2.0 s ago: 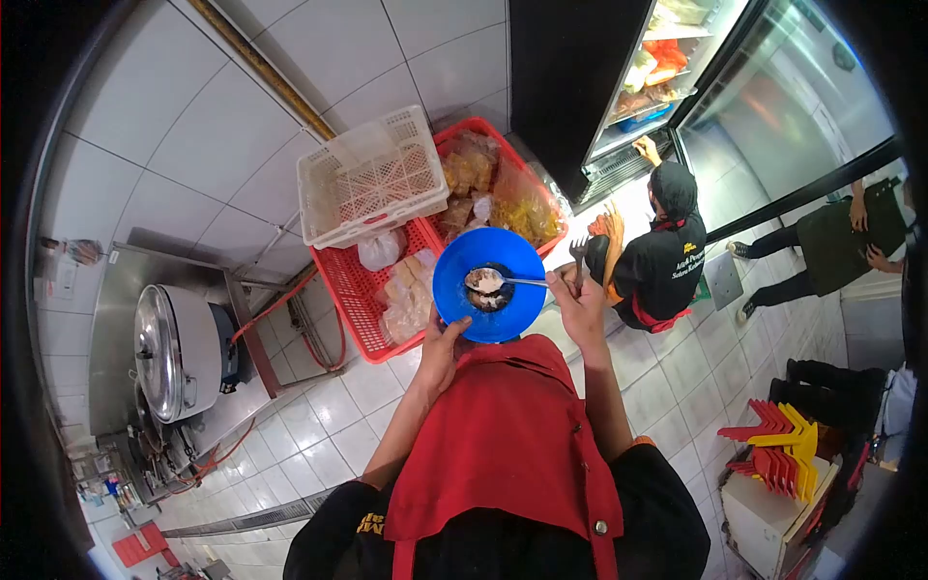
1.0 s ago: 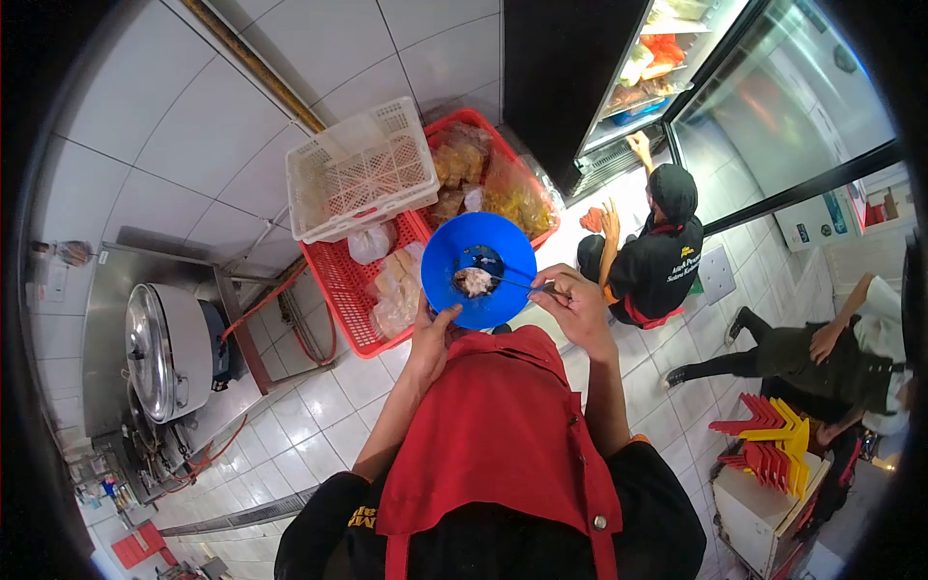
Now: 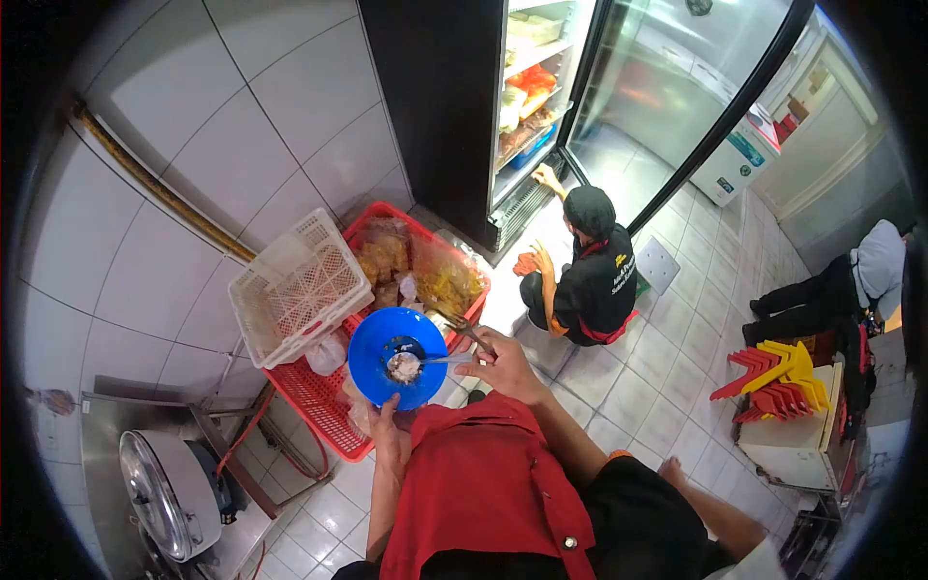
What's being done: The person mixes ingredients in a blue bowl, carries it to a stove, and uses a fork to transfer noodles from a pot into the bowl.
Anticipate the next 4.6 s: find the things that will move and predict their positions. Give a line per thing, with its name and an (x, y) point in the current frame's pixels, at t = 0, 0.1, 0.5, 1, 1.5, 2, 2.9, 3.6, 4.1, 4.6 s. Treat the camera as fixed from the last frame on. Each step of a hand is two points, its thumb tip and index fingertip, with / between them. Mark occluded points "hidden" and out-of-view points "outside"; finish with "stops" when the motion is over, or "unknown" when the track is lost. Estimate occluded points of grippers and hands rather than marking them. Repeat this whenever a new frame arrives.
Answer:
blue plastic bowl: (397, 360) (397, 360) (392, 365) (389, 369) (379, 374) (366, 382) outside outside outside outside
metal spoon: (429, 361) (429, 362) (423, 367) (420, 371) (409, 375) (391, 377) outside outside outside outside
metal fork: (464, 328) (471, 329) (488, 325) (478, 317) (455, 324) (428, 357) outside outside outside outside
left hand: (396, 396)/(382, 378) (396, 398)/(380, 379) (392, 404)/(377, 386) (391, 407)/(376, 390) (381, 411)/(368, 396) (373, 420)/(354, 410) outside outside outside outside
right hand: (457, 369)/(464, 351) (462, 358)/(470, 350) (482, 338)/(488, 360) (475, 343)/(471, 345) (455, 352)/(452, 347) (429, 348)/(426, 351) outside outside outside outside

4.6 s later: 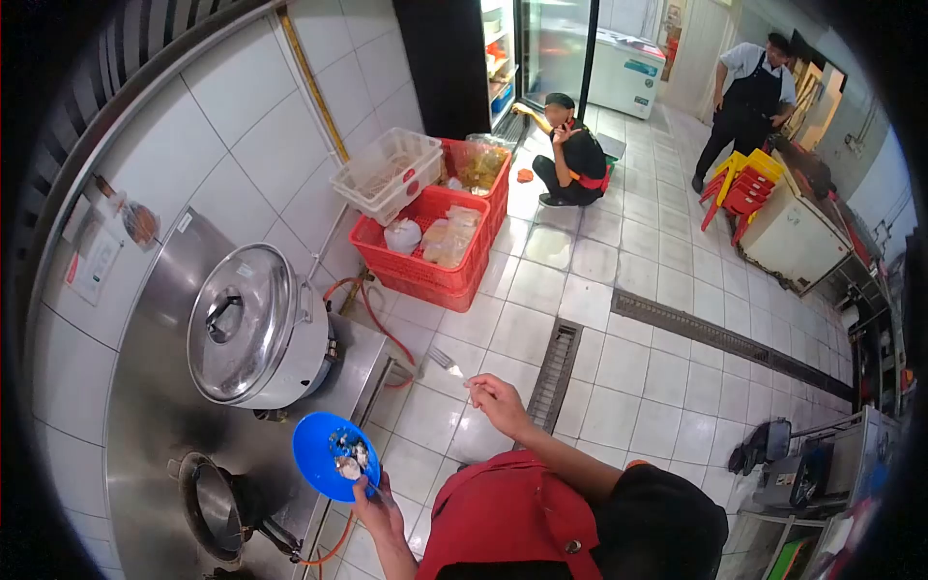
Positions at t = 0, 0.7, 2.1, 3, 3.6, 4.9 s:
blue plastic bowl: (336, 457) (477, 350) (423, 265) (420, 392) (436, 380) (447, 394)
metal spoon: (361, 480) (505, 383) (459, 281) (457, 402) (472, 399) (477, 410)
metal fork: (452, 368) (671, 293) (776, 344) (634, 363) (643, 293) (630, 391)
left hand: (360, 478)/(353, 464) (502, 384)/(485, 361) (451, 275)/(446, 265) (447, 403)/(440, 389) (467, 397)/(457, 380) (473, 410)/(468, 394)
right hand: (473, 388)/(467, 384) (664, 311)/(663, 304) (763, 339)/(756, 331) (633, 375)/(629, 376) (654, 303)/(654, 304) (638, 388)/(642, 387)

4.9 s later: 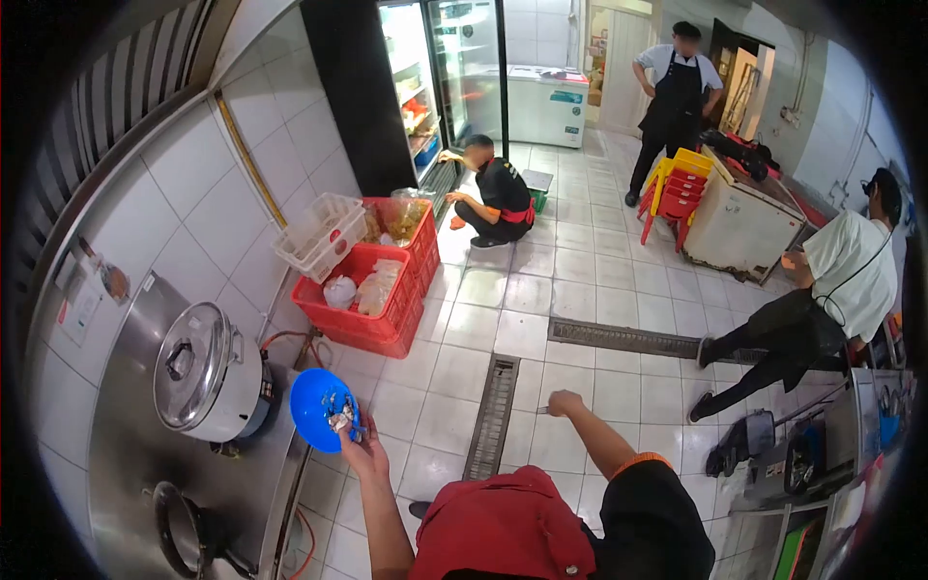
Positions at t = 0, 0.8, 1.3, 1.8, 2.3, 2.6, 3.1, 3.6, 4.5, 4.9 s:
blue plastic bowl: (325, 410) (279, 518) outside outside hidden hidden hidden hidden outside outside
metal spoon: (352, 425) (309, 524) outside outside hidden hidden hidden outside outside outside
metal fork: (542, 410) (502, 456) (303, 556) outside outside outside outside outside outside outside
left hand: (345, 424)/(346, 412) (303, 525)/(295, 519) outside outside unknown
right hand: (549, 406)/(555, 405) (514, 467)/(519, 469) (310, 558)/(309, 561) outside outside outside outside outside outside outside

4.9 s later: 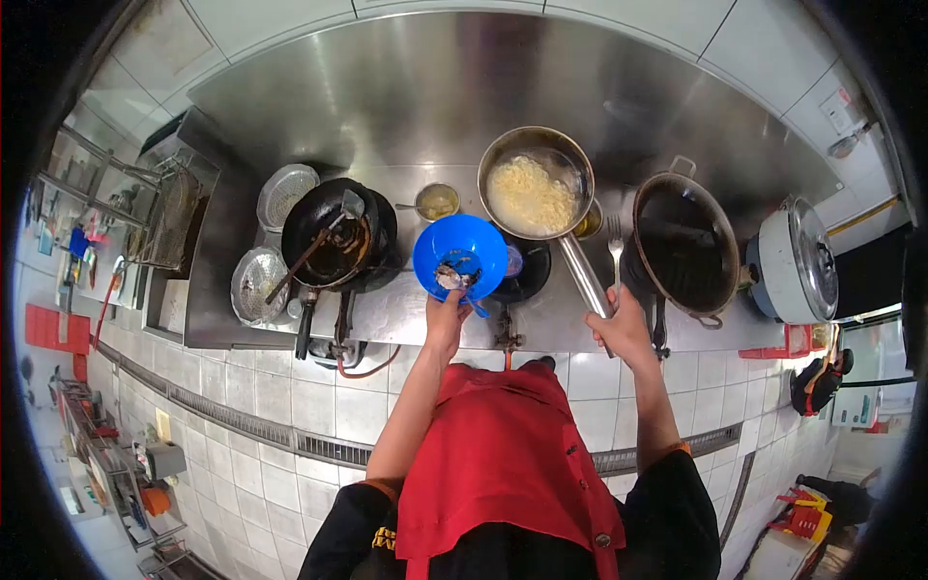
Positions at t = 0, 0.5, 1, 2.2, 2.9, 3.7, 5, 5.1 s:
blue plastic bowl: (460, 258) (483, 232) (491, 224) (468, 228) (487, 213) (437, 239) (492, 276) (502, 278)
metal spoon: (464, 296) (498, 260) (512, 245) (491, 250) (508, 237) (461, 261) (507, 301) (518, 295)
metal fork: (616, 252) (629, 231) (635, 221) (625, 219) (630, 208) (617, 223) (538, 300) (545, 301)
steel saucepan with noodles: (535, 184) (536, 153) (533, 138) (528, 138) (524, 123) (527, 146) (512, 242) (512, 242)
left hand: (461, 286)/(458, 275) (481, 262)/(477, 248) (486, 256)/(482, 240) (468, 261)/(464, 247) (484, 248)/(482, 234) (435, 274)/(432, 258) (482, 314)/(475, 295) (493, 316)/(485, 296)
right hand: (590, 316)/(608, 300) (597, 297)/(623, 285) (599, 291)/(625, 275) (587, 290)/(611, 275) (593, 283)/(614, 264) (577, 293)/(604, 279) (540, 316)/(544, 332) (541, 318)/(554, 334)

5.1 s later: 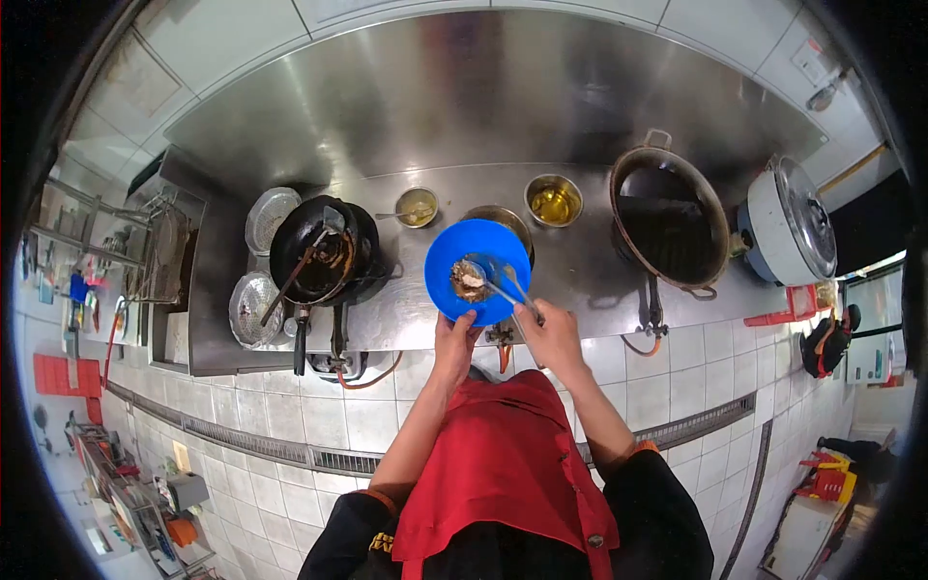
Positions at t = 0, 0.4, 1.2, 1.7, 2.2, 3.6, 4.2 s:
blue plastic bowl: (477, 273) (544, 293) (649, 384) (657, 394) (661, 404) stops
metal spoon: (493, 287) (571, 320) (671, 411) (678, 426) (679, 434) (680, 424) (695, 420)
metal fork: (521, 290) (589, 306) (685, 411) (683, 426) (692, 424) (697, 417) (706, 410)
left hand: (472, 311)/(464, 293) (525, 325)/(521, 308) (623, 406)/(624, 386) (629, 415)/(630, 393) (637, 423)/(636, 399) (643, 418)/(641, 398) (645, 422)/(645, 399)
right hand: (518, 308)/(534, 322) (604, 337)/(610, 346) (686, 428)/(686, 434) (694, 446)/(694, 440) (705, 449)/(703, 448) (707, 437)/(705, 439) (708, 439)/(707, 436)

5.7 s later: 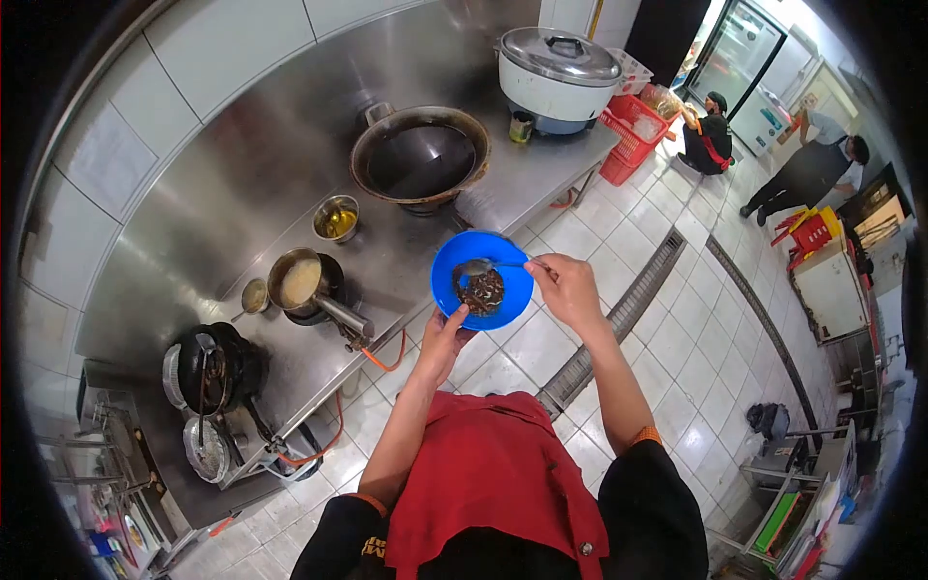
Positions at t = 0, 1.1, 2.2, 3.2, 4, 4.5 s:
blue plastic bowl: (481, 280) (445, 282) (537, 273) (514, 272) (449, 284) (302, 345)
metal spoon: (496, 265) (466, 298) (555, 290) (556, 268) (467, 280) (324, 328)
metal fork: (519, 265) hidden (583, 269) (588, 245) (501, 245) (393, 242)
left hand: (463, 305)/(463, 295) (432, 317)/(428, 299) (514, 298)/(517, 290) (495, 297)/(492, 287) (433, 316)/(433, 304) (304, 380)/(302, 370)
right hand: (533, 269)/(537, 271) (878, 345)/(875, 342) (573, 290)/(575, 286) (589, 268)/(586, 268) (500, 277)/(496, 279) (414, 257)/(411, 250)

